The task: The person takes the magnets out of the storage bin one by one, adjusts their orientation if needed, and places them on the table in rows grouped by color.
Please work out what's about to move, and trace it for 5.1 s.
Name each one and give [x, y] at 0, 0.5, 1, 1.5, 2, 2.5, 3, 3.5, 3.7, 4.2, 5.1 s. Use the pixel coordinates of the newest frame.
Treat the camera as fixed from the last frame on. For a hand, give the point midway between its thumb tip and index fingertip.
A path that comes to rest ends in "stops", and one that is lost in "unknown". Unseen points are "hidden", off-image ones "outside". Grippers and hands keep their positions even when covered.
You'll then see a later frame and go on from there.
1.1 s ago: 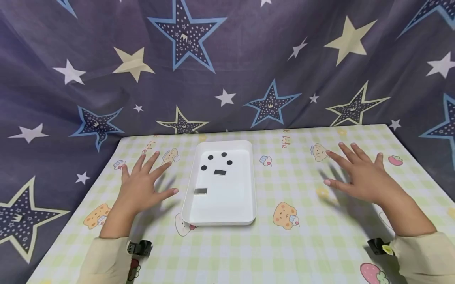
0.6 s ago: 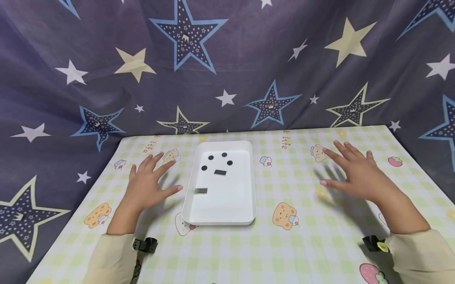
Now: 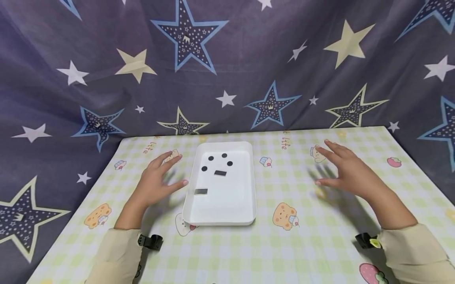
left hand: [178, 168] [180, 166] [181, 166] [183, 167] [184, 169] [186, 172] stops
right hand: [310, 166] [304, 161] [295, 159] [282, 159] [273, 159] [265, 160] [255, 157] [245, 159] [242, 159] [233, 156] [220, 159]

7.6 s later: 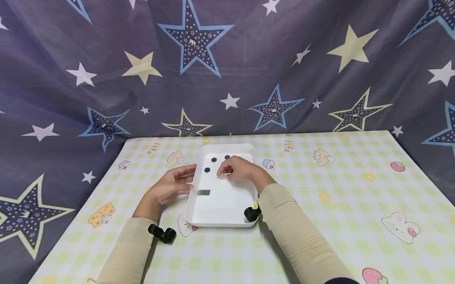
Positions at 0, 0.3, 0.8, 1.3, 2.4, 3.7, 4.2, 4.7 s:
rectangular metallic magnet: [223, 174] [223, 174] [223, 169] [231, 168] [251, 162] [269, 164] [273, 165] [275, 167]
right hand: [218, 177] [217, 175] [218, 169] [224, 166] [245, 159] [262, 161] [266, 161] [269, 163]

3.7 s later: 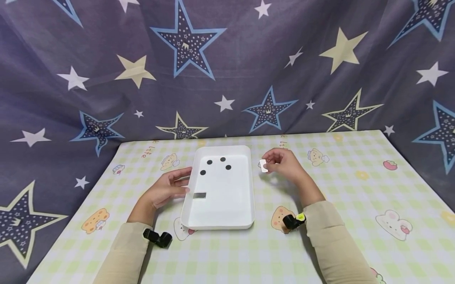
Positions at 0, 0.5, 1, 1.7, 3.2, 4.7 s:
right hand: [257, 162] [262, 162] [264, 164] [264, 169] [257, 160] [234, 159]

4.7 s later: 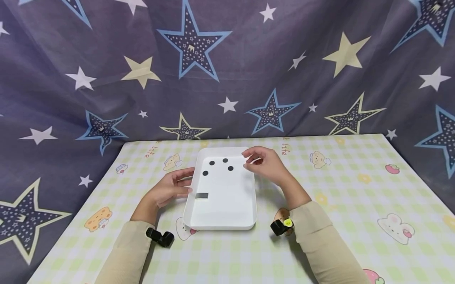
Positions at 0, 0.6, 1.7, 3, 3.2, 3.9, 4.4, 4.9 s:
right hand: [237, 160] [222, 162] [203, 177] [200, 192] [199, 193] [202, 190] stops

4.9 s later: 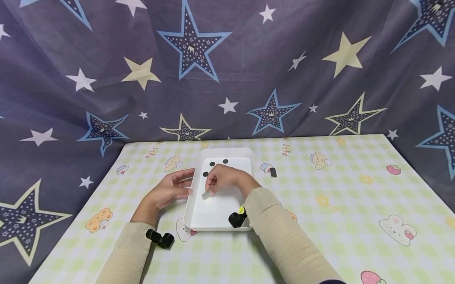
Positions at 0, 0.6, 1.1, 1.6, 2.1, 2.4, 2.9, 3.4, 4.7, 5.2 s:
rectangular metallic magnet: [207, 193] [215, 186] [221, 181] [228, 179] [238, 179] [245, 176] [259, 172] [269, 171] [289, 168] [291, 171]
right hand: [205, 191] [212, 184] [218, 179] [224, 175] [230, 174] [237, 170] [249, 166] [260, 165] [281, 164] [283, 166]

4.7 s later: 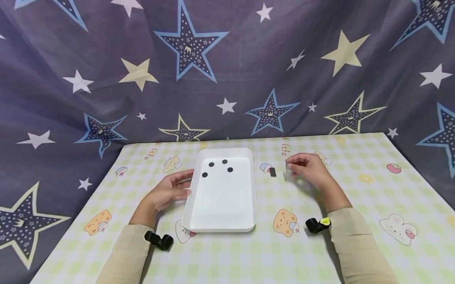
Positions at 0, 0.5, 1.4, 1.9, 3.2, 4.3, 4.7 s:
right hand: [280, 163] [283, 166] [282, 169] [283, 165] [268, 157] [239, 152] [232, 152]

